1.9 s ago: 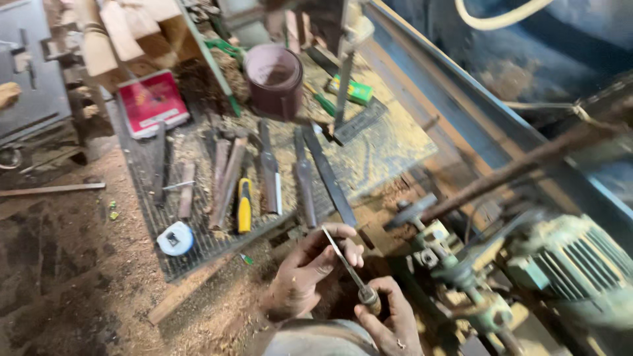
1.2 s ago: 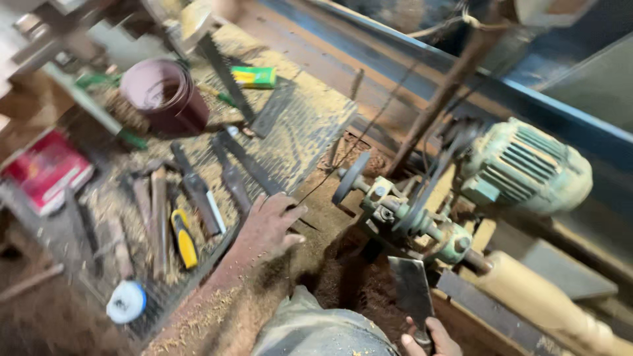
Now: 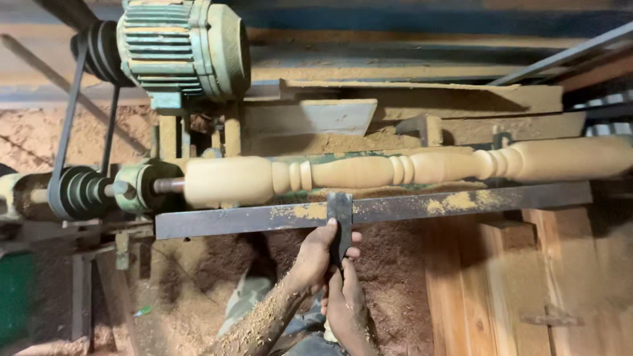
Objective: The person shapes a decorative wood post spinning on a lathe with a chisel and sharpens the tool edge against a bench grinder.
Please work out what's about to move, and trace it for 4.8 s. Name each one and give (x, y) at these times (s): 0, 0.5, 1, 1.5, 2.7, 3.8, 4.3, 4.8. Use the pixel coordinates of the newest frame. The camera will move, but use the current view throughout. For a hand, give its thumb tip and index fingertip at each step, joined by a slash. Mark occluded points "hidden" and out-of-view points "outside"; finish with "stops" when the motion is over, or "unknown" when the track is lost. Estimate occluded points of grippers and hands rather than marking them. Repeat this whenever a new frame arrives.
wide flat steel chisel with wooden handle: (341, 242) (336, 242) (338, 240) (341, 241) (352, 242) (366, 241) (373, 239) (379, 237)
left hand: (329, 221)/(355, 238) (326, 219)/(351, 238) (326, 216)/(350, 232) (330, 216)/(352, 234) (340, 214)/(365, 231) (354, 214)/(377, 230) (361, 212)/(386, 229) (365, 214)/(390, 229)
right hand: (334, 273)/(337, 260) (334, 269)/(336, 254) (335, 267)/(332, 257) (337, 267)/(337, 253) (349, 265)/(343, 256) (365, 265)/(366, 249) (373, 265)/(370, 254) (379, 264)/(369, 259)

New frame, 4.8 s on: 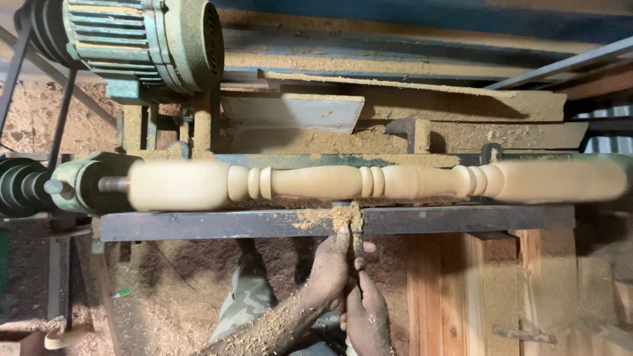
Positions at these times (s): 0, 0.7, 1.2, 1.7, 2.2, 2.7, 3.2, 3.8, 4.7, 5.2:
wide flat steel chisel with wooden handle: (353, 253) (343, 254) (330, 255) (326, 254) (319, 254) (304, 269) (308, 252) (307, 251) (314, 252) (317, 253)
left hand: (340, 228)/(365, 246) (331, 228)/(356, 248) (317, 226)/(342, 249) (314, 227)/(338, 249) (306, 226)/(331, 251) (286, 238)/(315, 268) (298, 230)/(318, 255) (296, 229)/(317, 255) (305, 230)/(324, 254) (308, 228)/(329, 255)
right hand: (350, 282)/(341, 273) (339, 282)/(340, 263) (326, 284)/(332, 262) (322, 285)/(320, 266) (314, 287)/(313, 270) (307, 311)/(311, 289) (297, 280)/(304, 266) (296, 279)/(307, 263) (306, 278)/(305, 266) (311, 278)/(317, 264)

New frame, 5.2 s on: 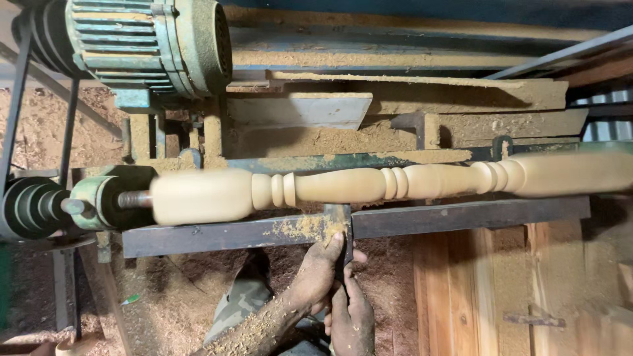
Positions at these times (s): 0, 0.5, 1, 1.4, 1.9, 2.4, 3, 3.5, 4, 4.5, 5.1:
wide flat steel chisel with wooden handle: (343, 257) (358, 255) (370, 256) (380, 254) (381, 252) (425, 262) (463, 243) (462, 246) (459, 247) (454, 248) (445, 250)
left hand: (335, 233)/(357, 259) (349, 235)/(370, 259) (361, 234)/(383, 258) (370, 233)/(394, 255) (371, 232)/(396, 252) (418, 249)/(434, 255) (461, 230)/(476, 239) (460, 228)/(475, 240) (458, 228)/(476, 242) (452, 229)/(469, 242) (442, 232)/(458, 243)
right hand: (339, 283)/(342, 268) (353, 282)/(354, 266) (366, 290)/(364, 272) (377, 284)/(368, 272) (380, 281)/(375, 269) (424, 301)/(419, 288) (467, 274)/(463, 259) (466, 274)/(463, 257) (462, 276)/(460, 260) (457, 275)/(453, 260) (450, 278)/(449, 259)

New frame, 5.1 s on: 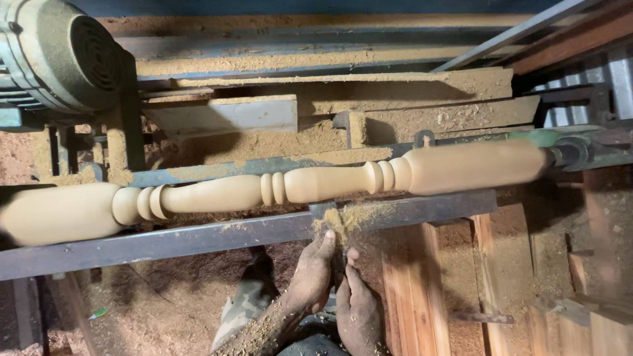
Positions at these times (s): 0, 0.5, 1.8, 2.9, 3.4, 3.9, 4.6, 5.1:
wide flat steel chisel with wooden handle: (337, 251) (326, 253) (344, 253) (360, 248) (365, 246) (365, 245) (365, 245) (355, 245)
left hand: (328, 233)/(346, 243) (316, 233)/(333, 249) (336, 229)/(356, 251) (356, 229)/(368, 235) (358, 224)/(377, 244) (360, 226)/(378, 245) (356, 227)/(375, 243) (346, 229)/(361, 237)
right hand: (343, 280)/(349, 260) (331, 281)/(338, 257) (349, 281)/(353, 264) (366, 277)/(370, 256) (370, 276)/(372, 257) (371, 276)/(374, 256) (369, 272)/(369, 253) (361, 276)/(364, 253)

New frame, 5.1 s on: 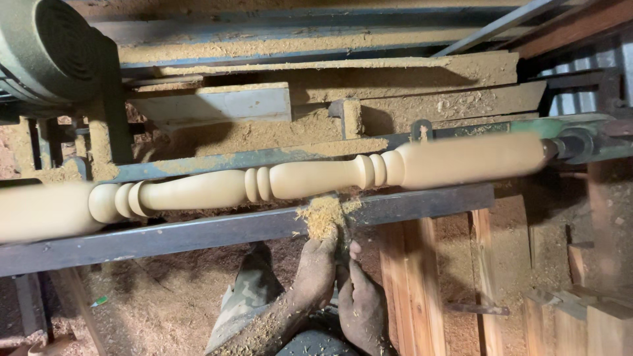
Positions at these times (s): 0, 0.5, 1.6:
wide flat steel chisel with wooden handle: (341, 247) (330, 252) (311, 257)
left hand: (331, 231)/(347, 241) (321, 234)/(337, 246) (303, 235)/(322, 258)
right hand: (347, 279)/(351, 254) (335, 283)/(339, 258) (313, 289)/(317, 267)

